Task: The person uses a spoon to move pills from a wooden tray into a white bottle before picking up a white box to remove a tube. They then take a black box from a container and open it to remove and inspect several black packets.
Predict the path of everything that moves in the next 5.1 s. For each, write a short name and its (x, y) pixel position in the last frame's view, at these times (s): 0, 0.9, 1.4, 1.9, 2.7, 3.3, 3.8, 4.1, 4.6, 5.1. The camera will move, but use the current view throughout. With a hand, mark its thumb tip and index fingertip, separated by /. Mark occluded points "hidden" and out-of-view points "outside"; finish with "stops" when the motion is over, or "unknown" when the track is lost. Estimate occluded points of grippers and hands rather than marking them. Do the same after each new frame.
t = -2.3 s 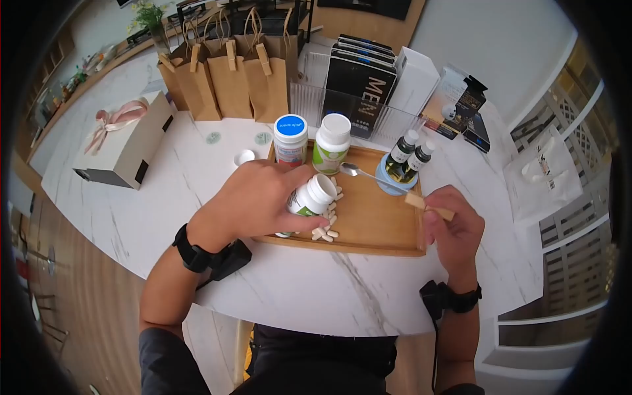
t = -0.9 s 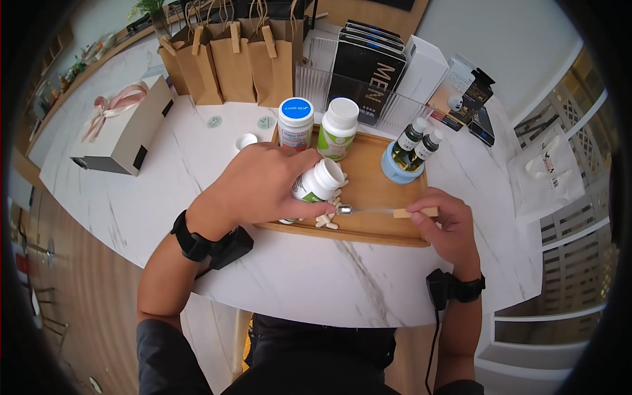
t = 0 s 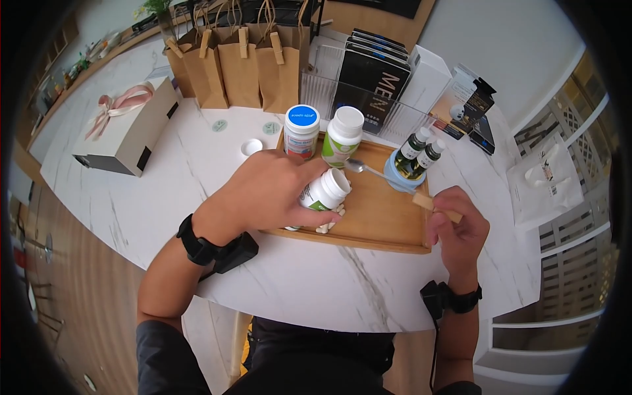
metal spoon with wooden handle: (404, 190) (405, 202) (403, 199) (388, 223) (387, 220) (405, 193) (379, 222) (386, 221) (401, 196) (380, 228)
right hand: (434, 213)/(432, 203) (431, 210)/(427, 203) (427, 212)/(425, 200) (413, 221)/(407, 217) (413, 218)/(406, 215) (436, 212)/(433, 201) (404, 227)/(401, 218) (411, 220)/(407, 214) (431, 215)/(428, 204) (406, 233)/(402, 227)

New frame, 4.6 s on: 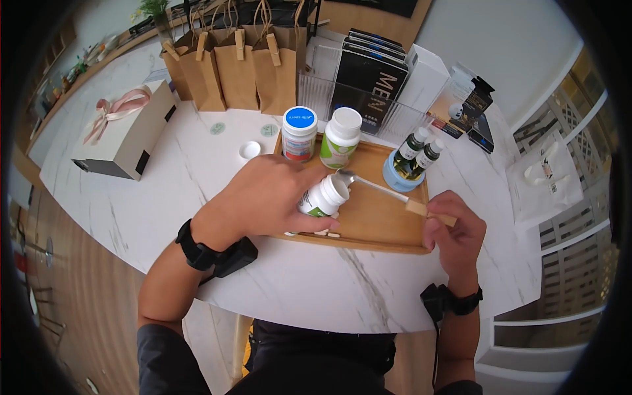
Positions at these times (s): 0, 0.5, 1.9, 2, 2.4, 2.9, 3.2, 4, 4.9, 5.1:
metal spoon with wooden handle: (400, 197) (379, 230) (407, 194) (392, 211) (365, 230) (395, 203) (397, 195) (370, 228) (402, 198) (400, 198)
right hand: (430, 216)/(427, 205) (405, 234)/(401, 228) (432, 210)/(429, 200) (419, 217)/(415, 208) (392, 239)/(387, 229) (419, 209)/(414, 201) (428, 215)/(427, 202) (394, 235)/(391, 226) (427, 206)/(420, 200) (430, 216)/(427, 205)

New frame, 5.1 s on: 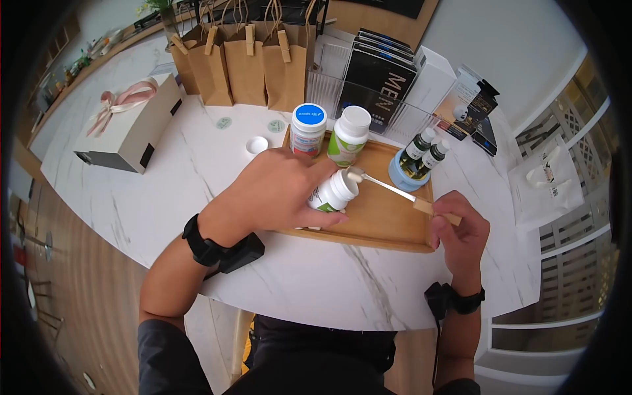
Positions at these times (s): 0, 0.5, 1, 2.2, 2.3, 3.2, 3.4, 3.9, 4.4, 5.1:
metal spoon with wooden handle: (407, 197) (372, 224) (371, 223) (384, 231) (385, 229) (386, 228) (394, 216) (413, 184) (379, 213) (403, 201)
white oblong pill: hidden hidden hidden (335, 230) (335, 230) (342, 231) (351, 213) hidden hidden hidden
right hand: (436, 214)/(433, 204) (397, 236)/(392, 225) (399, 228)/(392, 220) (410, 234)/(405, 229) (410, 234)/(405, 228) (412, 233)/(407, 228) (419, 222)/(413, 217) (438, 212)/(436, 201) (405, 225)/(401, 217) (426, 214)/(422, 206)

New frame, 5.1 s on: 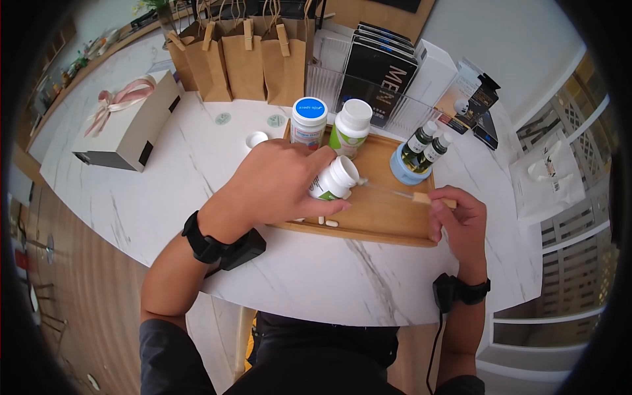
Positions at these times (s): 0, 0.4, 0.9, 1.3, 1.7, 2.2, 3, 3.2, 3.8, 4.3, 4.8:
metal spoon with wooden handle: (406, 195) (409, 181) (382, 226) (387, 206) (377, 225) (409, 183) (361, 225) (371, 220) (371, 210) (369, 224) (400, 192)
right hand: (430, 208)/(425, 200) (435, 208)/(434, 198) (407, 231)/(403, 224) (413, 216)/(408, 206) (403, 232)/(397, 224) (432, 200)/(428, 190) (392, 234)/(388, 223) (399, 230)/(394, 220) (397, 223)/(392, 210) (398, 231)/(392, 222) (432, 210)/(433, 196)

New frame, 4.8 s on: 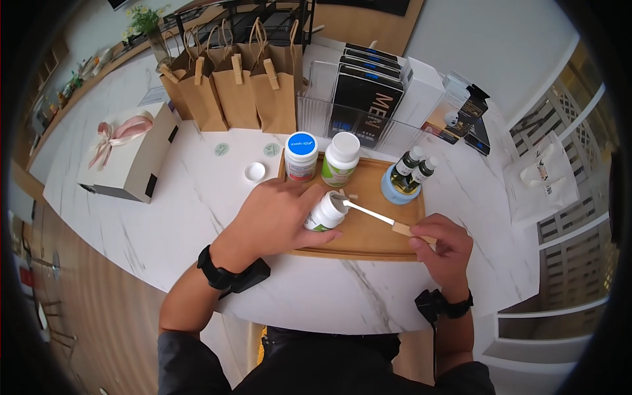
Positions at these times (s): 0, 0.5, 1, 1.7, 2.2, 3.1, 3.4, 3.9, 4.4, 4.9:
open white pill bottle with green label: (325, 212) (321, 206) (322, 206) (322, 207) (324, 209) (325, 210) (309, 186) (315, 194) (309, 188) (311, 189)
metal spoon with wooden handle: (386, 220) (412, 203) (415, 219) (395, 240) (391, 243) (400, 206) (370, 227) (338, 248) (393, 201) (412, 192)
left hand: (337, 235)/(319, 194) (334, 228)/(319, 188) (334, 226)/(314, 195) (335, 229)/(320, 192) (338, 232)/(322, 192) (336, 232)/(321, 194) (323, 209)/(305, 171) (326, 215)/(309, 176) (322, 209)/(303, 172) (321, 215)/(304, 173)
right hand: (416, 234)/(416, 223) (430, 219)/(427, 207) (432, 232)/(430, 225) (418, 242)/(413, 236) (418, 245)/(412, 239) (424, 228)/(422, 214) (398, 238)/(392, 224) (367, 258)/(358, 245) (418, 212)/(410, 200) (432, 216)/(430, 198)

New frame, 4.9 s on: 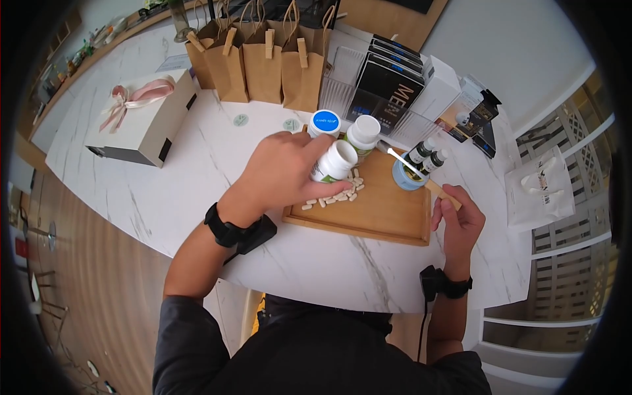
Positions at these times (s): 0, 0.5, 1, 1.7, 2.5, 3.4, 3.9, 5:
open white pill bottle with green label: (334, 163) (309, 132) (317, 140) (325, 151) (335, 177) (332, 169) stops
metal spoon with wooden handle: (424, 178) (361, 210) (342, 219) (337, 223) (402, 187) (350, 222) (398, 181) (363, 219)
left hand: (341, 188)/(328, 148) (331, 154)/(308, 116) (331, 164)/(315, 123) (335, 174)/(323, 133) (342, 199)/(331, 163) unknown
right hand: (440, 202)/(440, 185) (389, 224)/(382, 210) (369, 232)/(363, 217) (365, 234)/(358, 221) (428, 207)/(427, 191) (377, 235)/(370, 222) (419, 196)/(413, 184) (389, 226)/(382, 217)

